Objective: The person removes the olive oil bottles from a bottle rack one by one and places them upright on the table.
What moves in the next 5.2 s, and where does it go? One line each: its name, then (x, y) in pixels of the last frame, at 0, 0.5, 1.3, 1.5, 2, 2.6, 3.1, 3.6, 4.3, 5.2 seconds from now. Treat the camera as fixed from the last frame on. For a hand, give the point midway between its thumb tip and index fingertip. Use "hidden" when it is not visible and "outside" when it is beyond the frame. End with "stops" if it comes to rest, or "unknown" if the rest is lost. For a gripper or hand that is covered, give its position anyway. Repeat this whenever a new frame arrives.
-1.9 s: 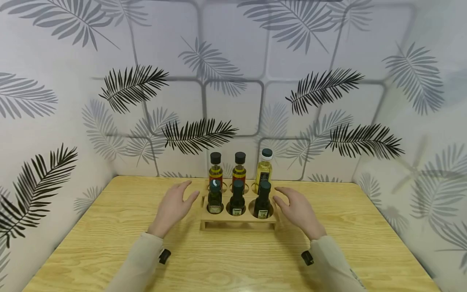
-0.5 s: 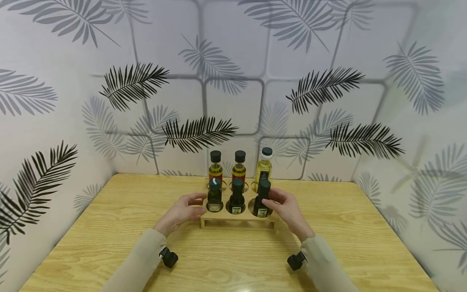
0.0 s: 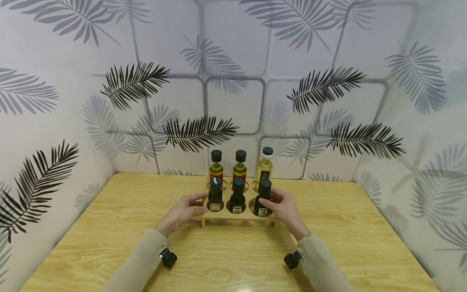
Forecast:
small dark olive oil bottle with white label: (263, 200) (264, 200) (266, 193) (267, 189) (276, 181) (285, 175) (291, 175) (291, 179) stops
right hand: (259, 190) (261, 190) (264, 181) (264, 177) (273, 170) (282, 164) (285, 165) (285, 170) stops

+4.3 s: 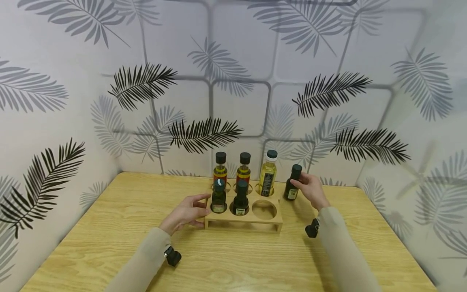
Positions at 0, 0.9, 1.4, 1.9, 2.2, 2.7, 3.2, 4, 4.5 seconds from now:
right hand: (289, 174) (289, 174) (290, 174) (295, 176) (291, 178) (279, 180) (265, 186) (243, 189) (238, 190)

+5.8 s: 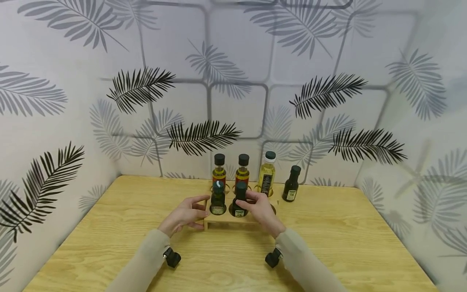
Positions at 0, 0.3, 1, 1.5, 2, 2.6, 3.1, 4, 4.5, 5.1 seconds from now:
small dark olive oil bottle with white label: (240, 201) (241, 199) (246, 193) (255, 192) (265, 189) (280, 186) (293, 187) (305, 193) (309, 191) (310, 188)
right hand: (237, 192) (238, 189) (244, 183) (252, 183) (262, 181) (276, 177) (286, 179) (300, 183) (304, 180) (306, 178)

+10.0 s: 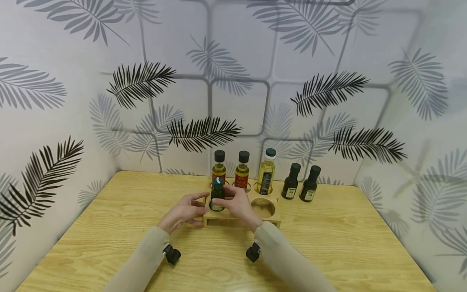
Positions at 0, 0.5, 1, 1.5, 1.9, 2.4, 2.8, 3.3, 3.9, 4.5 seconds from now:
green olive oil bottle with blue-marked cap: (217, 195) (217, 195) (218, 191) (229, 186) (240, 187) (259, 187) (276, 184) (292, 185) (298, 190) (302, 191)
right hand: (217, 189) (217, 189) (218, 184) (227, 177) (241, 177) (261, 175) (276, 174) (292, 174) (299, 179) (300, 180)

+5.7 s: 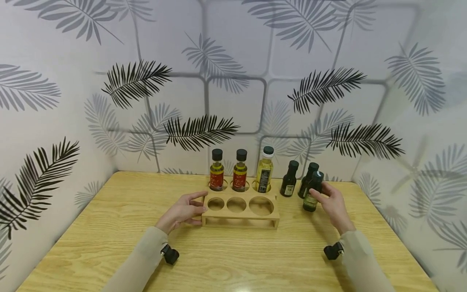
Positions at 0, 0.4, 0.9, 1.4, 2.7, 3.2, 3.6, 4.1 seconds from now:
green olive oil bottle with blue-marked cap: (313, 192) (320, 193) (326, 191) (330, 189) (329, 183) stops
right hand: (307, 181) (314, 181) (320, 180) (323, 177) (325, 172) stops

